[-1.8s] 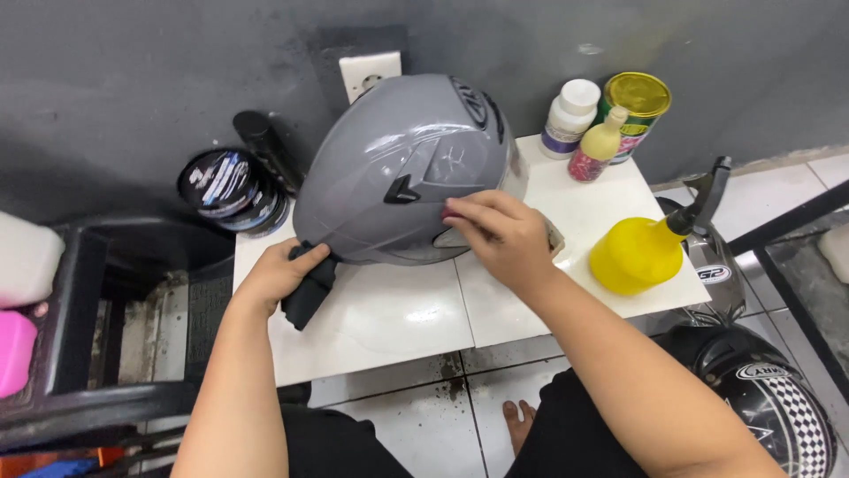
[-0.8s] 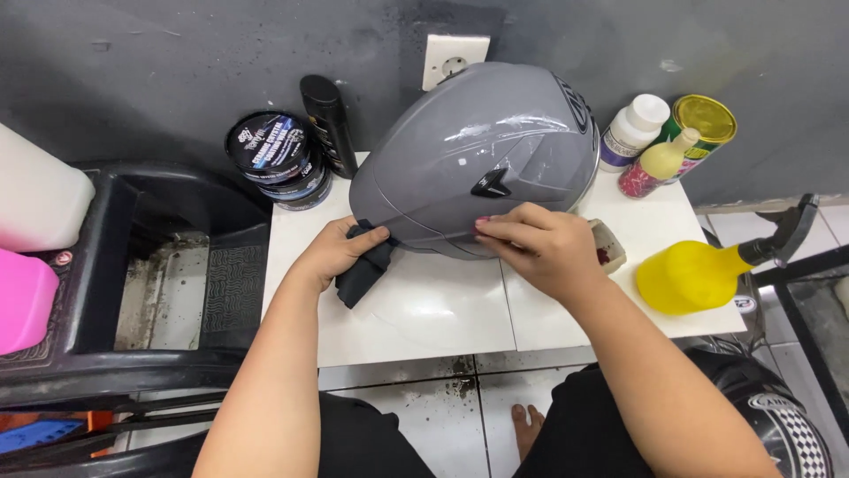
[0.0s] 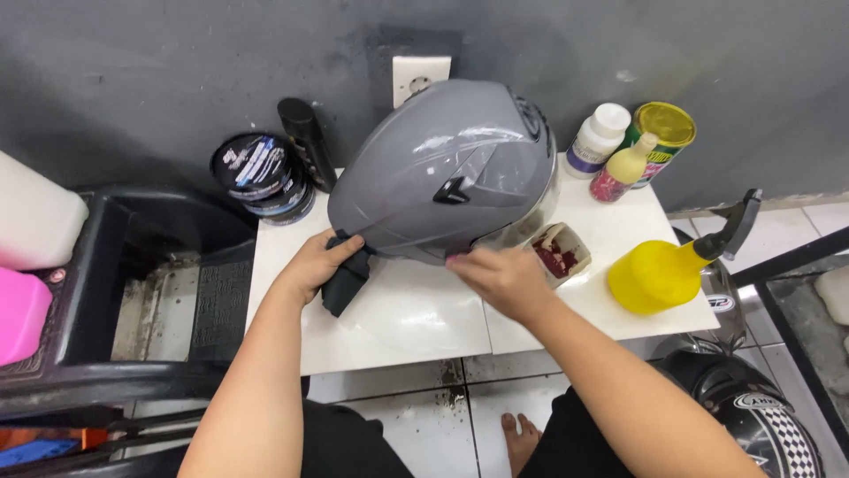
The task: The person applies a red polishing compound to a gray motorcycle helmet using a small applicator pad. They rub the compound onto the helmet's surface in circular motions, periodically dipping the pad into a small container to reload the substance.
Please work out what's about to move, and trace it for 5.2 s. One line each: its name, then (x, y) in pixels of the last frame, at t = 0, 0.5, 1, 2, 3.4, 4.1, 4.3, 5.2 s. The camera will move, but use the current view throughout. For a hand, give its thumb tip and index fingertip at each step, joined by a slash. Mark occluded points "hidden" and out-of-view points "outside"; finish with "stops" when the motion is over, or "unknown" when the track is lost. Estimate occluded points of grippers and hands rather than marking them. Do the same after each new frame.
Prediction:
small red applicator pad: (456, 256) (480, 209) (499, 217) (489, 219) hidden hidden (440, 164) (460, 152)
right hand: (458, 264)/(452, 266) (490, 219)/(482, 210) (501, 220)/(495, 214) (487, 226)/(482, 220) (406, 220)/(404, 221) (382, 211)/(379, 209) (420, 162)/(421, 159) (439, 145)/(445, 144)

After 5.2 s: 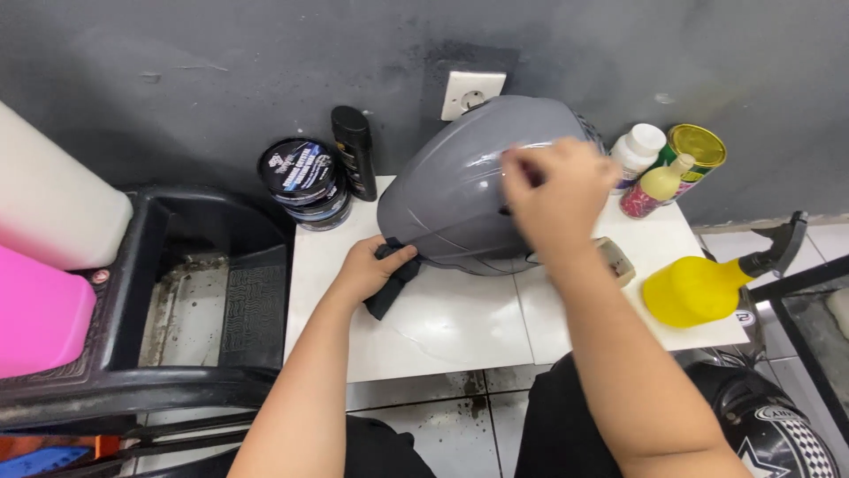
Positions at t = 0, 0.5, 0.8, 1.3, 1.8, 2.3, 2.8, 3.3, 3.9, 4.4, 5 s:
small red applicator pad: (527, 169) (488, 187) (551, 154) (554, 166) (556, 177) (591, 176) (586, 193) (594, 172) (585, 175) (562, 147) (510, 176)
black cloth: (391, 284) (393, 287) (394, 288) (394, 286) (389, 289) (385, 290) (384, 289) (384, 286) (380, 302) (391, 313) (413, 313)
gray motorcycle helmet: (487, 186) (494, 186) (488, 188) (490, 185) (487, 188) (478, 190) (476, 189) (472, 189) (463, 194) (461, 202) (488, 194)
left hand: (421, 247)/(408, 254) (423, 248)/(409, 254) (424, 248)/(410, 255) (422, 250)/(408, 253) (413, 253)/(400, 252) (405, 253)/(391, 255) (402, 253)/(389, 252) (406, 256)/(394, 247) (406, 256)/(403, 274) (407, 257)/(393, 274) (436, 246)/(443, 301)
right hand: (505, 161)/(512, 160) (480, 177)/(482, 175) (531, 145)/(531, 143) (529, 160)/(532, 152) (550, 163)/(555, 154) (577, 173)/(588, 159) (581, 193)/(592, 182) (596, 172)/(603, 161) (585, 168)/(589, 160) (562, 141)/(564, 135) (511, 172)/(507, 168)

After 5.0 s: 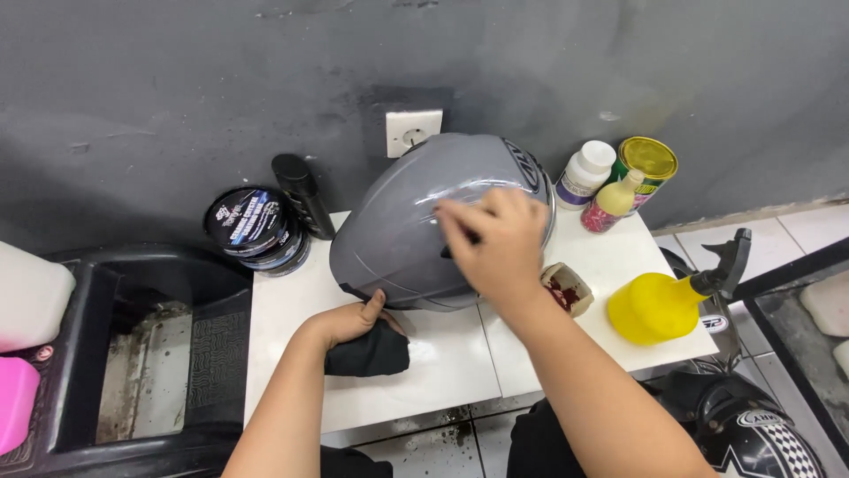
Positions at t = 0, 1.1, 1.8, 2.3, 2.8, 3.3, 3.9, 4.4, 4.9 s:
small red applicator pad: (444, 215) (471, 193) (438, 212) (436, 215) (436, 223) (474, 222) (526, 201) (518, 230) (537, 196)
right hand: (445, 210)/(440, 207) (451, 188)/(450, 179) (430, 207)/(429, 204) (418, 216)/(418, 214) (424, 224)/(424, 226) (467, 208)/(468, 206) (522, 207)/(526, 199) (516, 226)/(520, 218) (539, 198)/(544, 190)

